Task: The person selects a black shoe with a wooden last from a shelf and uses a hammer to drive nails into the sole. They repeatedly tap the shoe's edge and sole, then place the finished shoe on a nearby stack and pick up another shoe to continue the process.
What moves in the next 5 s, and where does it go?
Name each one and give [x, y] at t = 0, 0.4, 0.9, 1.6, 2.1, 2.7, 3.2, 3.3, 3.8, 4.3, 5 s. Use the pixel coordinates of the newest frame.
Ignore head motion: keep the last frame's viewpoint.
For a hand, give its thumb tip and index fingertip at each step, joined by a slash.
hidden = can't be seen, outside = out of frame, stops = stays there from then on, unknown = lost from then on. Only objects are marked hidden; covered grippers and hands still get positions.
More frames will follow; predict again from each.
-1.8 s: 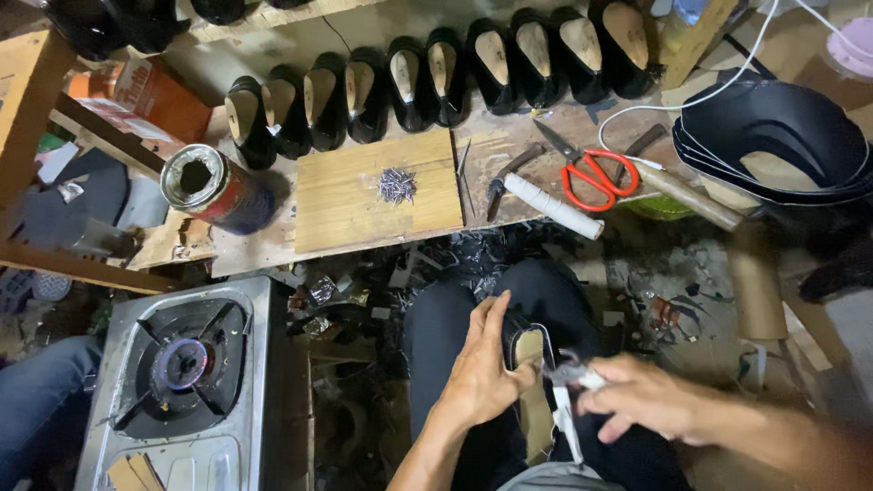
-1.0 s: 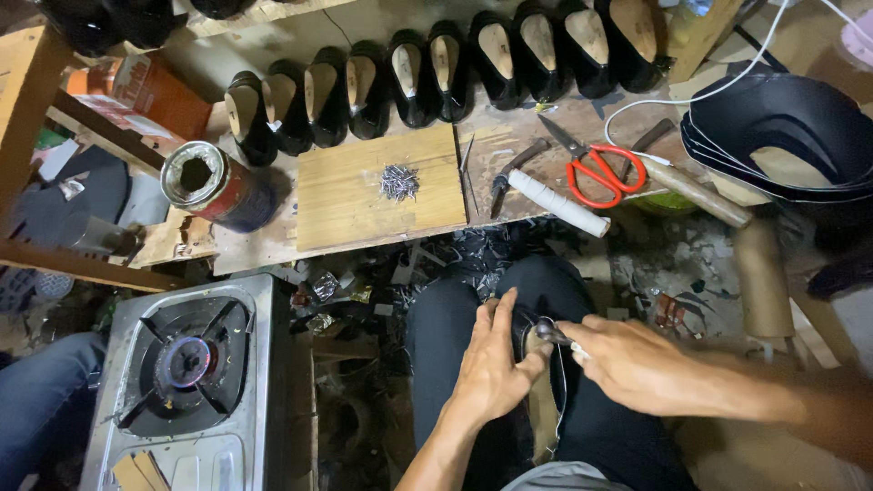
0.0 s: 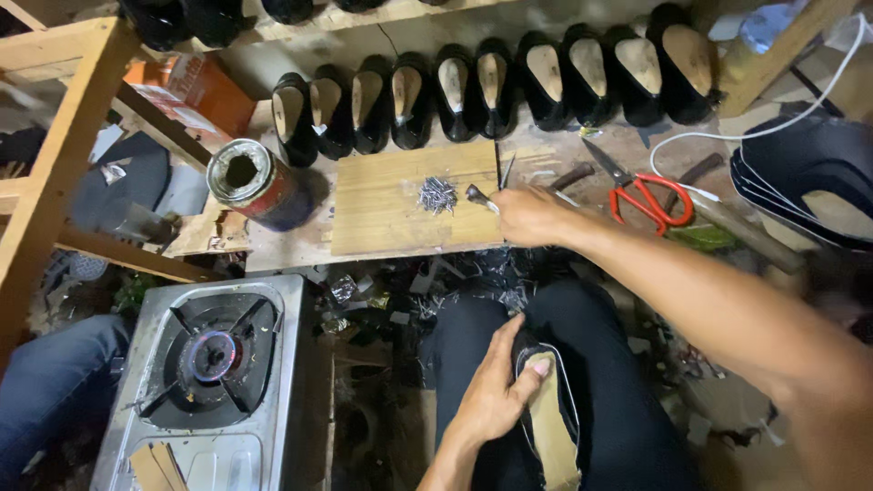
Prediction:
black shoe on wooden last: [550, 413] [546, 416] [577, 419] [570, 422] [589, 415] [556, 421] [556, 420] [557, 420] [572, 430] [591, 419] [584, 399]
lasting pliers with white-wrapped handles: [492, 205] [551, 289] [629, 389] [613, 386] [646, 399] [571, 381] [605, 390] [607, 396] [614, 404] [632, 393] [628, 397]
left hand: [540, 366]/[516, 315] [543, 374]/[509, 316] [585, 399]/[546, 320] [574, 394]/[539, 317] [594, 412]/[561, 330] [549, 377]/[528, 312] [542, 363]/[525, 318] [541, 364]/[526, 320] [562, 393]/[549, 339] [588, 402]/[562, 337] [592, 403]/[567, 331]
right hand: [500, 218]/[499, 216] [551, 300]/[558, 308] [636, 405]/[633, 411] [610, 404]/[607, 404] [645, 419]/[641, 428] [564, 386]/[569, 358] [609, 407]/[600, 403] [609, 413]/[598, 407] [623, 412]/[598, 416] [626, 403]/[621, 418] [627, 414]/[616, 410]

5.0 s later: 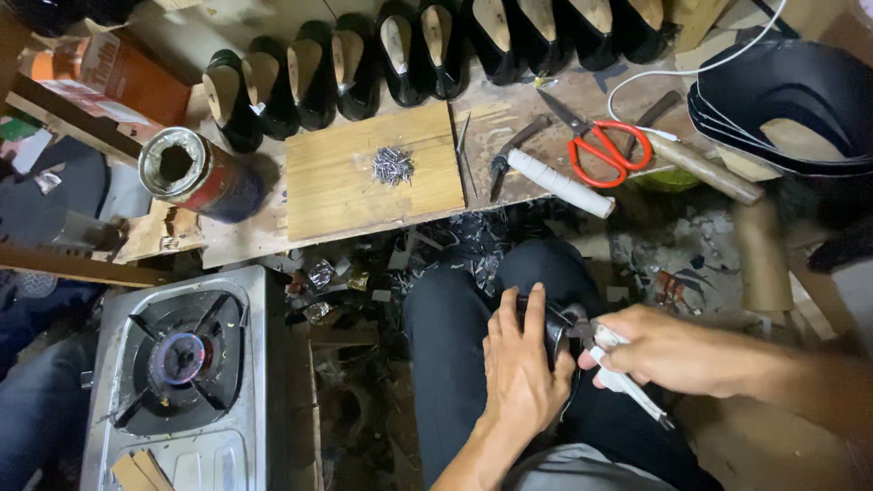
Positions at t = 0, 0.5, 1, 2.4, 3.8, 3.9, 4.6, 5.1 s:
black shoe on wooden last: [557, 352] [555, 374] [524, 373] [518, 389] [534, 345] [540, 336] [503, 306] [507, 301]
lasting pliers with white-wrapped handles: [600, 344] [584, 339] [626, 380] [578, 395] [587, 328] [591, 319] [537, 363] [510, 349]
left hand: [565, 355]/[535, 288] [555, 348]/[527, 285] [510, 340]/[489, 296] [480, 334]/[504, 335] [547, 393]/[486, 311] [560, 392]/[503, 322] [472, 348]/[463, 297] [470, 347]/[468, 311]
right hand: [601, 361]/[591, 358] [582, 357]/[566, 330] [631, 397]/[610, 362] [571, 409]/[573, 427] [579, 339]/[571, 338] [586, 330]/[575, 328] [539, 375]/[529, 368] [535, 376]/[510, 331]

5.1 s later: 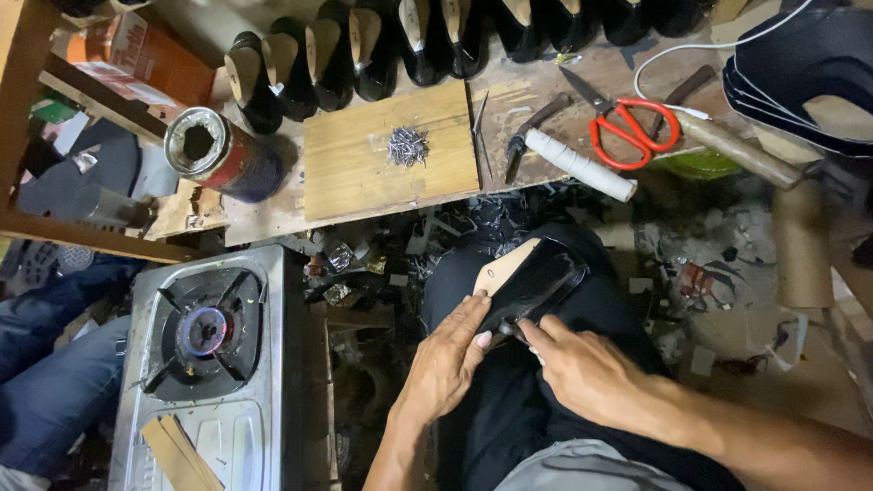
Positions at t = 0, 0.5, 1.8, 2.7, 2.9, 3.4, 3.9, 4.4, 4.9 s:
black shoe on wooden last: [525, 289] [531, 288] [543, 282] [535, 283] [527, 286] [524, 282] [526, 281] [521, 314] [526, 325]
lasting pliers with white-wrapped handles: [527, 338] [533, 325] [574, 317] [573, 297] [573, 297] [555, 316] [522, 321] [606, 438] hidden
stack of black shoe uppers: [805, 85] [805, 85] [805, 85] [805, 85] [805, 85] [805, 85] [805, 85] [805, 85] [869, 85]
left hand: [485, 334]/[484, 298] [502, 315]/[506, 286] [540, 302]/[527, 263] [528, 289]/[518, 251] [501, 293]/[498, 269] [498, 330]/[488, 272] [499, 326]/[485, 266] [486, 353]/[493, 299] [504, 358]/[496, 313]
right hand: [552, 367]/[527, 321] [555, 346]/[539, 312] [580, 325]/[570, 325] [574, 308]/[591, 315] [574, 308]/[592, 312] [549, 322]/[563, 322] [522, 328]/[544, 326] [633, 438]/[640, 408] [772, 119]/[805, 95]

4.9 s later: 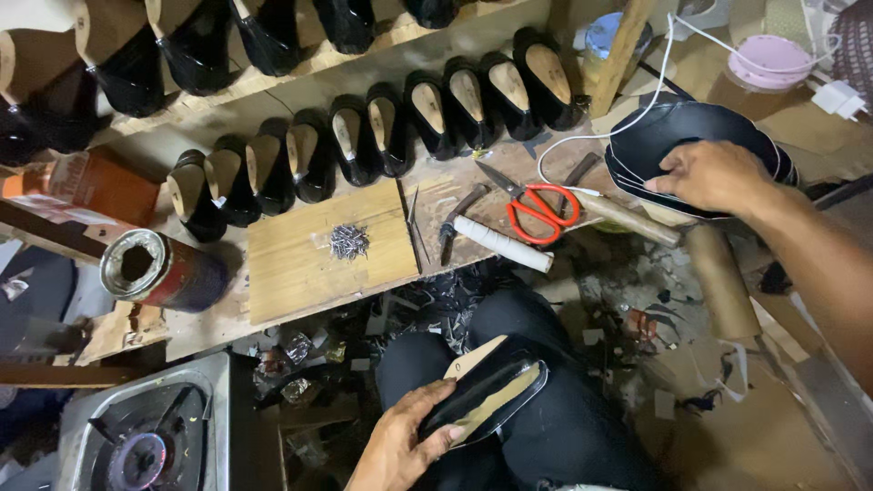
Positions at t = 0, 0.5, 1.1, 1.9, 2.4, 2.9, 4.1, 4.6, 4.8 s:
glossy black shoe upper: hidden [702, 128] [701, 122] [672, 111] [464, 185] [427, 179] outside outside outside
glossy black shoe upper: hidden hidden hidden [619, 176] [385, 187] [369, 253] outside outside outside
stack of black shoe uppers: [696, 164] [702, 161] [708, 178] [695, 180] [684, 181] stops
left hand: [459, 432]/[449, 387] [457, 425]/[452, 388] [595, 340]/[602, 278] [634, 213]/[633, 185] [437, 218]/[452, 202] [365, 292]/[359, 285] outside outside outside
right hand: [644, 189]/[664, 167] [667, 157]/[651, 144] [723, 130]/[694, 116] [728, 74]/[708, 59] [535, 228]/[519, 191] [517, 217]/[508, 195] [161, 280]/[134, 257] outside [169, 360]/[106, 331]

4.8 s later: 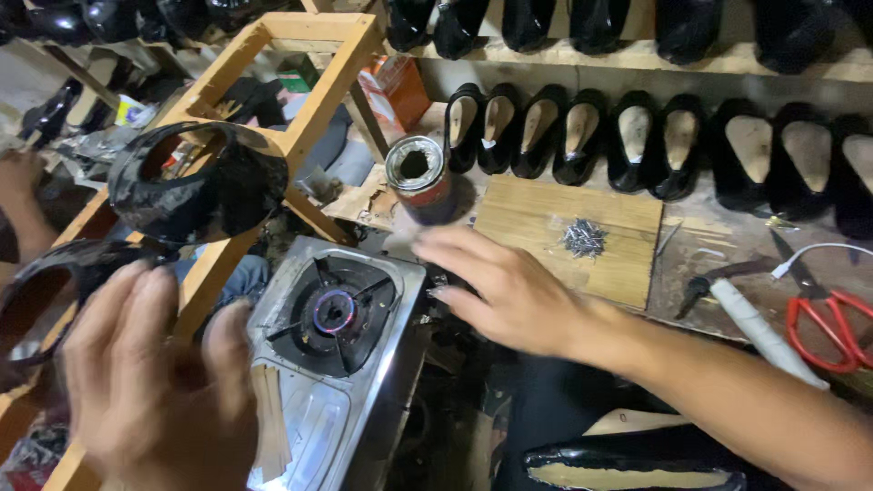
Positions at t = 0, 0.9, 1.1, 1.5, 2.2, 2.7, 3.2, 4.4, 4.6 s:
black shoe on wooden last: [630, 457] [658, 479] [599, 464] [662, 460] [630, 409] [636, 416] [652, 418] [661, 420] [659, 422]
lasting pliers with white-wrapped handles: hidden hidden hidden hidden outside outside [646, 486] [690, 481] outside
left hand: [234, 309]/[170, 283] outside/[684, 426] outside/[714, 465] [722, 470]/[740, 398] [592, 460]/[628, 418] [594, 463]/[630, 426] [642, 454]/[653, 413] [664, 449]/[678, 403] [660, 450]/[679, 402]

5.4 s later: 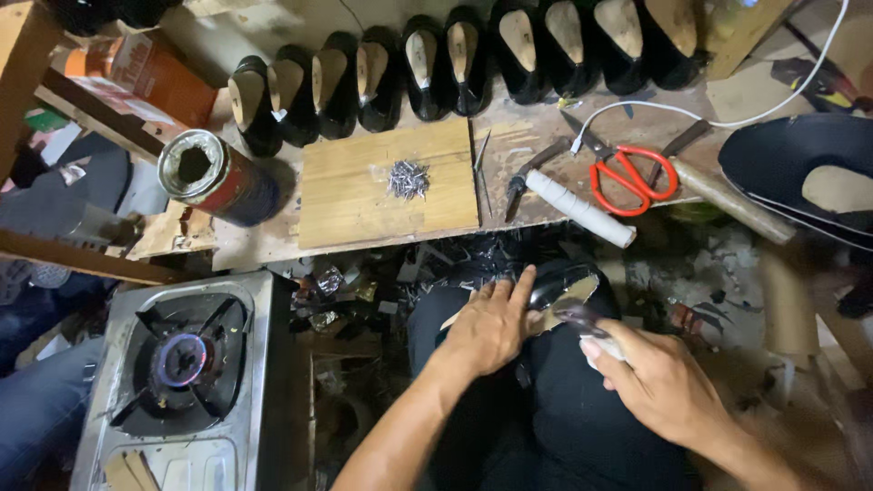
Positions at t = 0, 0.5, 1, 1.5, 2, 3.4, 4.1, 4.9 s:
black shoe on wooden last: [543, 301] [545, 300] [511, 305] [515, 307] [524, 310] [516, 400] [553, 405] [556, 411]
lasting pliers with white-wrapped handles: [596, 336] [580, 319] [568, 303] [534, 337] [624, 330] [497, 215] [592, 374] [595, 370]
left hand: [536, 313]/[524, 264] [537, 310]/[526, 261] [442, 326]/[450, 304] [447, 327]/[456, 304] [462, 358]/[470, 321] [494, 343]/[500, 319] [519, 301]/[541, 313] [558, 349]/[546, 308]
right hand: [599, 357]/[595, 332] [576, 330]/[594, 340] [566, 313]/[581, 319] [531, 349]/[546, 348] [623, 344]/[634, 349] [506, 229]/[504, 225] [599, 392]/[581, 368] [590, 386]/[584, 348]

